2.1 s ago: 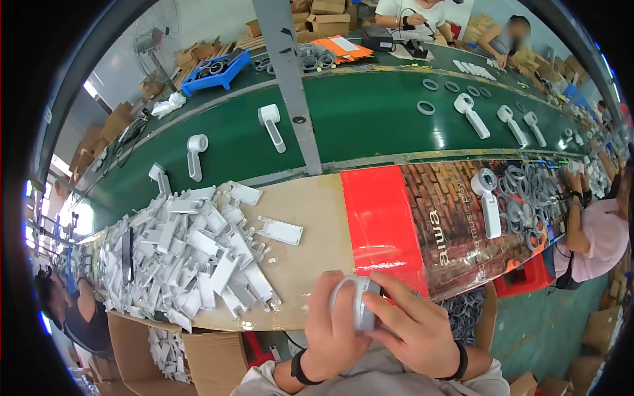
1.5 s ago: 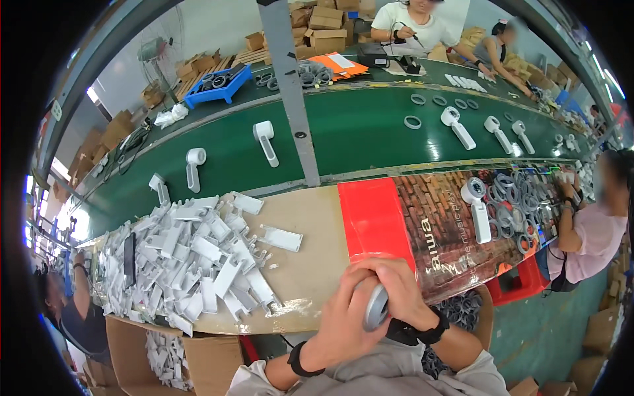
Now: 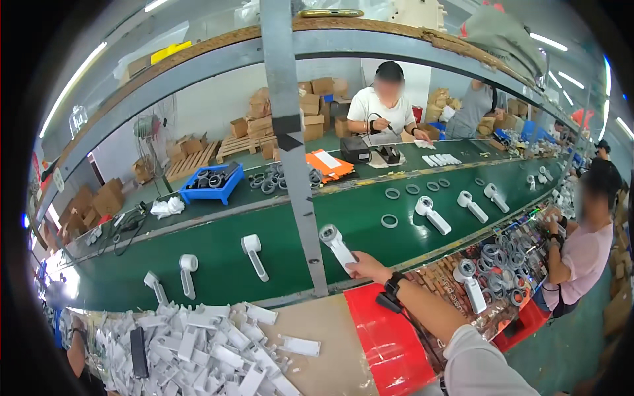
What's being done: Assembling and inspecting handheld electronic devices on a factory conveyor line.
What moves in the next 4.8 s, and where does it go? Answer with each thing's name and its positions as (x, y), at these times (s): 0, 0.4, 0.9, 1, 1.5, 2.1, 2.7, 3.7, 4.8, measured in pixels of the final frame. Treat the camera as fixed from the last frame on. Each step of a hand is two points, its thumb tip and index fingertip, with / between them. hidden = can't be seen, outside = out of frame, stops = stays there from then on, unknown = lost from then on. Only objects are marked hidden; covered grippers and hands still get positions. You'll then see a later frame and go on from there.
white handheld fan: (339, 248) (317, 239) stops
right hand: (345, 265)/(346, 259) (418, 356)/(417, 345) (414, 366)/(413, 359) (412, 368)/(412, 362) (416, 366)/(415, 360) (427, 389)/(433, 388) (435, 381)/(433, 379) (432, 344)/(432, 338) (438, 347)/(437, 341)

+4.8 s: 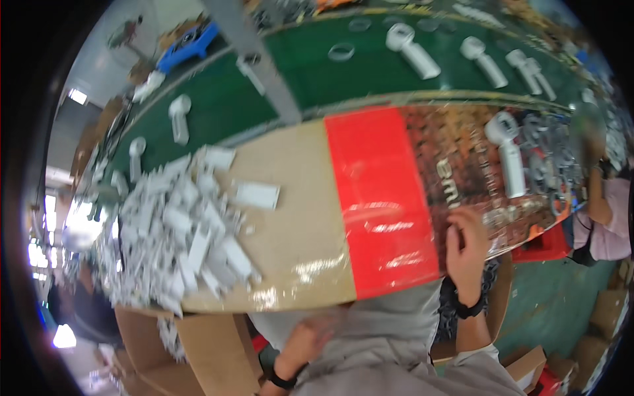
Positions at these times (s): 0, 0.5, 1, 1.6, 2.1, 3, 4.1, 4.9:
white handheld fan: (412, 51) (412, 51) (412, 51) (412, 51) (412, 51) (283, 238) (368, 278) (359, 268)
gray plastic ring: (341, 51) (341, 51) (341, 51) (341, 51) (341, 51) (341, 51) (447, 285) (425, 297)
left hand: (330, 331)/(334, 317) (370, 252)/(376, 241) (375, 229)/(384, 217) (340, 307)/(345, 298) (371, 314)/(384, 304) (321, 236)/(272, 188) (391, 279)/(345, 210) (384, 280)/(339, 208)

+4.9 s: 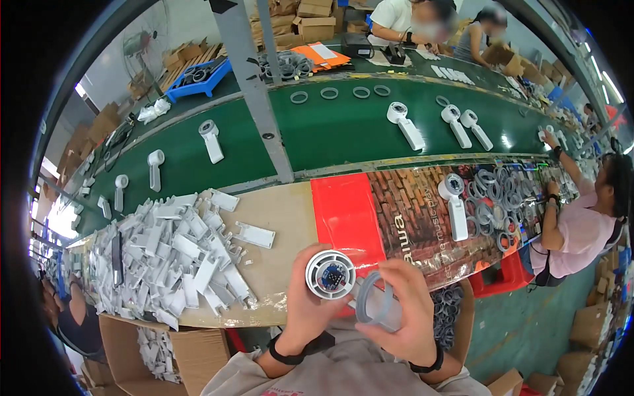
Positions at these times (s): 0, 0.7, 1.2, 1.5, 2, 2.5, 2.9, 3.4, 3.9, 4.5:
white handheld fan: (337, 280) (331, 280) (331, 285) (323, 281) (340, 289) (352, 292) (341, 348) (333, 323) (314, 330) (344, 334)
gray plastic ring: (373, 298) (366, 292) (364, 297) (344, 288) (350, 296) (355, 303) (343, 376) (345, 314) (322, 301) (335, 310)
left hand: (352, 297)/(323, 250) (347, 296)/(318, 250) (353, 298)/(314, 250) (356, 291)/(334, 263) (358, 306)/(353, 270) (359, 314)/(365, 283) outside/(349, 347) (355, 357)/(353, 309) (282, 282)/(311, 274) (327, 289)/(333, 278)
right hand: (360, 324)/(380, 270) (349, 321)/(376, 269) (346, 326)/(371, 274) (340, 312)/(346, 268) (348, 270)/(333, 255) (364, 278)/(351, 259) (368, 388)/(335, 330) (364, 273)/(329, 261) (352, 300)/(348, 277) (349, 296)/(326, 281)

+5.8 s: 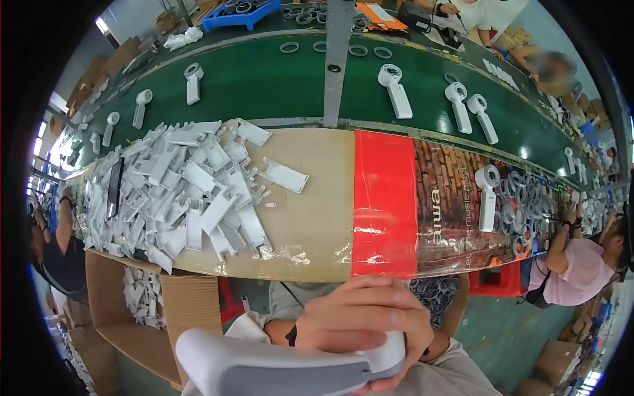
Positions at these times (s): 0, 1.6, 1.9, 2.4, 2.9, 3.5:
white handheld fan: (317, 364) (352, 287) (369, 292) (383, 267) (337, 263) (261, 268)
gray plastic ring: (388, 370) (376, 260) (395, 262) (405, 234) (355, 223) hidden
left hand: (371, 370)/(385, 331) (351, 232)/(367, 232) (362, 229)/(379, 232) (387, 204)/(404, 201) (329, 191)/(350, 203) (264, 197)/(290, 184)
right hand: (387, 388)/(367, 352) (357, 263)/(369, 226) (389, 271)/(394, 232) (382, 245)/(402, 210) (344, 229)/(345, 199) (270, 238)/(257, 206)

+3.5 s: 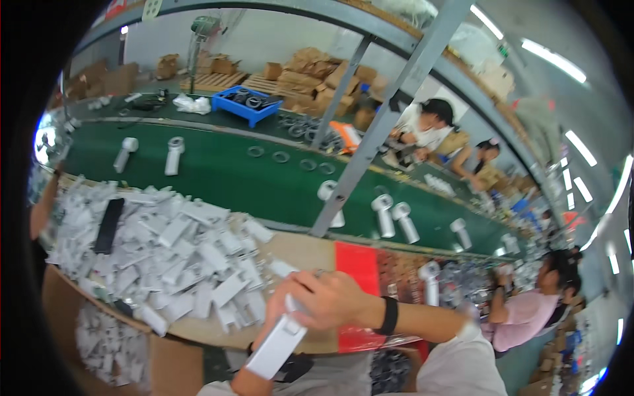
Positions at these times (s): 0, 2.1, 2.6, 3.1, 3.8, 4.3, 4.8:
white handheld fan: (285, 332) (319, 315) (313, 309) (270, 316) (228, 320) outside (209, 360)
gray plastic ring: hidden (586, 171) (374, 273) (346, 273) (322, 207) hidden hidden
left hand: (289, 278)/(310, 272) (312, 277)/(327, 276) (298, 267)/(324, 275) (261, 289)/(269, 280) (224, 316)/(240, 283) outside/(254, 346) (199, 375)/(217, 338)
right hand: (297, 308)/(292, 283) (604, 179)/(587, 151) (396, 261)/(369, 258) (351, 272)/(338, 261) (326, 219)/(312, 194) unknown

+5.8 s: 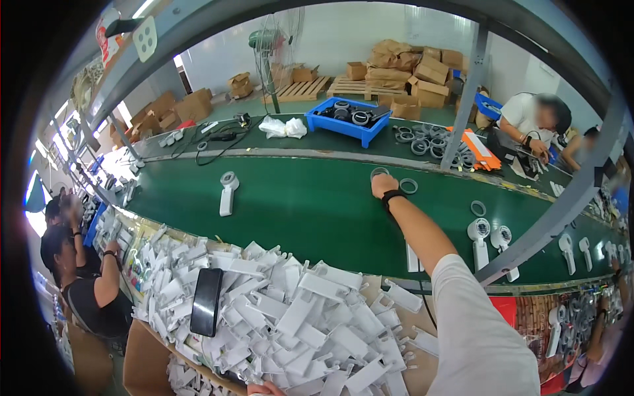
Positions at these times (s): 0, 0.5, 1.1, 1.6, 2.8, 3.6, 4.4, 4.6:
white handheld fan: outside outside outside (445, 367) outside (470, 389) outside outside
bunch of gray plastic rings: (383, 178) (404, 180) (511, 317) (520, 325) stops
gray plastic ring: hidden hidden hidden (484, 365) (527, 395) (538, 343) hidden hidden
left hand: (258, 383)/(283, 354) outside/(287, 367) outside/(432, 391) (441, 352)/(438, 342) (457, 392)/(463, 372) (469, 390)/(465, 360) outside/(450, 372) outside/(465, 377)
right hand: (376, 180)/(375, 182) (404, 187)/(404, 186) (509, 332)/(512, 327) (487, 369)/(483, 358) outside/(532, 382) (532, 357)/(545, 320) (497, 210)/(497, 208) (488, 220)/(494, 212)

